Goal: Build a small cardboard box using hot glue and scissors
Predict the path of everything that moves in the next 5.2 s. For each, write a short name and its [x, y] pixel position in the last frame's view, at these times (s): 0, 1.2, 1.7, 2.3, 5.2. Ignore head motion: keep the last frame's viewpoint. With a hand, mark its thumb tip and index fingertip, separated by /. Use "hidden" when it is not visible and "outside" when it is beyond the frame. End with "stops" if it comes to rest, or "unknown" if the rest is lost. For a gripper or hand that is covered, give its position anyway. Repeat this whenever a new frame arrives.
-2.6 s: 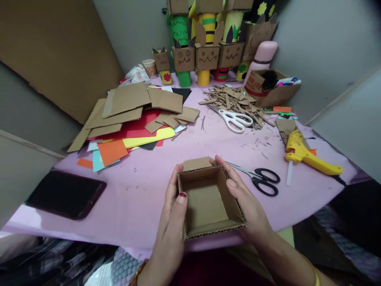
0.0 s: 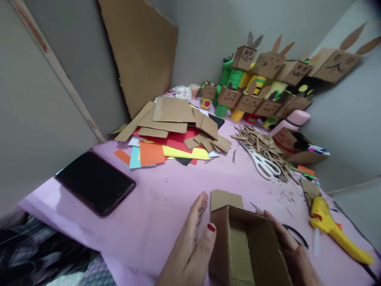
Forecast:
small open cardboard box: [247, 245] [264, 247] [268, 246] [259, 241] [244, 260]
left hand: [210, 219]/[206, 193] [234, 234]/[222, 192] outside/[228, 199] [239, 220]/[231, 195] outside/[197, 198]
right hand: [292, 238]/[264, 212] [289, 228]/[272, 202] [299, 243]/[287, 222] [281, 231]/[261, 198] outside/[269, 221]

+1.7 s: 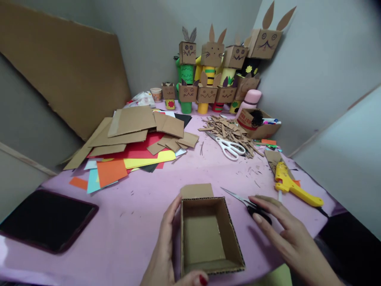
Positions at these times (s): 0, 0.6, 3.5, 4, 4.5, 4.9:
small open cardboard box: [207, 234] [208, 230] [189, 254] [184, 256] [172, 256] [163, 274]
left hand: [203, 271]/[181, 199] [185, 217]/[185, 193] outside/[145, 209] [160, 277]/[158, 210] [131, 242]/[130, 208] [99, 276]/[134, 212]
right hand: [256, 215]/[248, 199] [226, 213]/[217, 186] outside/[228, 204] outside/[198, 197] [150, 285]/[158, 217] [170, 278]/[167, 207]

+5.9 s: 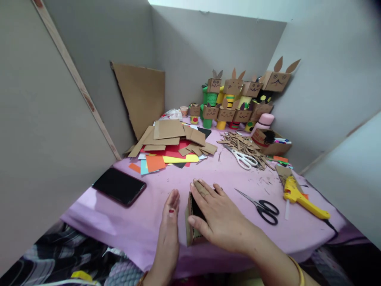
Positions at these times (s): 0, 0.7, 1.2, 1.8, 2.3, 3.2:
small open cardboard box: [199, 218] [214, 229] [208, 213] [209, 211] [208, 211] [200, 216]
left hand: [169, 208]/[174, 193] [178, 206]/[175, 185] [242, 203]/[224, 181] [238, 204]/[225, 183] [235, 205]/[228, 185] [211, 253]/[196, 182]
right hand: [187, 219]/[190, 187] [206, 201]/[204, 168] [225, 203]/[224, 192] [225, 204]/[224, 194] [224, 206]/[224, 194] [234, 212]/[227, 195]

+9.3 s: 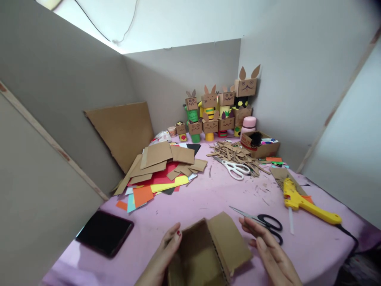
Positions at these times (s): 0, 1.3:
small open cardboard box: [201, 254] [199, 239]
left hand: [174, 227]/[179, 223] [220, 231]/[208, 202]
right hand: [259, 236]/[244, 221] [290, 207]/[288, 193]

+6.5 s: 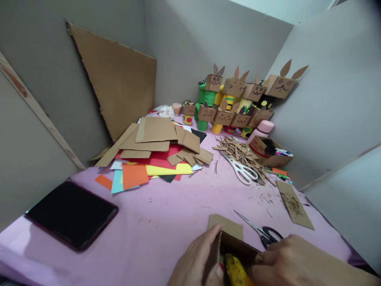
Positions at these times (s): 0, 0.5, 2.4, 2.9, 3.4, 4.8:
small open cardboard box: hidden [236, 260] [244, 267] hidden hidden outside
yellow hot glue gun: [239, 274] [247, 285] hidden [321, 219] [324, 224] outside

